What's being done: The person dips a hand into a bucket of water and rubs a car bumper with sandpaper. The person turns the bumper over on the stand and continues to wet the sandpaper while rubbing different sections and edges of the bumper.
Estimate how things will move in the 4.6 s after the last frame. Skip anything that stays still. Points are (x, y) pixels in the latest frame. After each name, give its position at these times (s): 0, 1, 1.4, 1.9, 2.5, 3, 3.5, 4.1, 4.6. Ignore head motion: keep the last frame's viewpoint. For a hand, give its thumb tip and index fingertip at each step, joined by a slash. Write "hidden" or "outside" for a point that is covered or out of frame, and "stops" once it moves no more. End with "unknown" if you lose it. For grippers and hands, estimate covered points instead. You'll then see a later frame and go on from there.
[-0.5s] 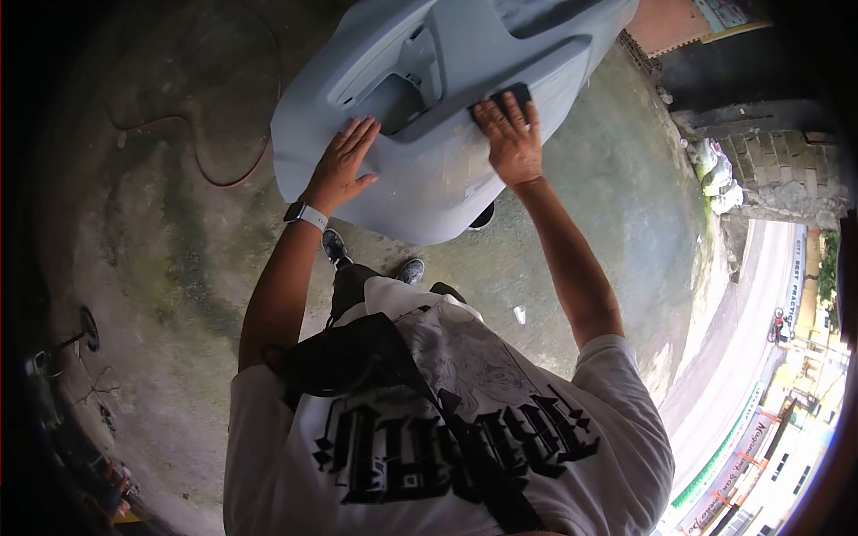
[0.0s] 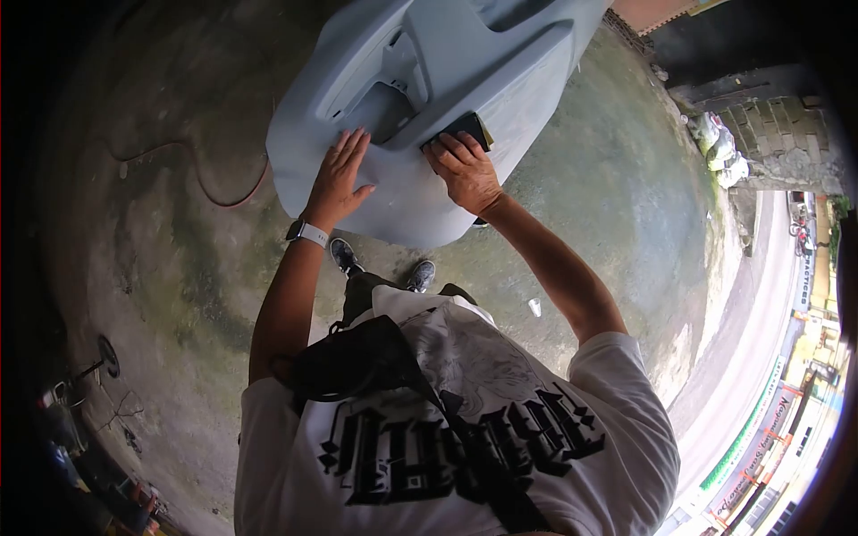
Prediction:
dark sandpaper pad: (463, 134) (487, 114) (483, 116) (472, 120) (541, 65) (552, 27) (446, 14) (442, 22) (459, 61)
right hand: (443, 172)/(424, 147) (463, 146)/(448, 125) (460, 148)/(445, 127) (462, 159)/(437, 139) (521, 85)/(505, 61) (528, 44)/(515, 26) (445, 15)/(433, 3) (453, 30)/(427, 23) (466, 99)/(439, 90)

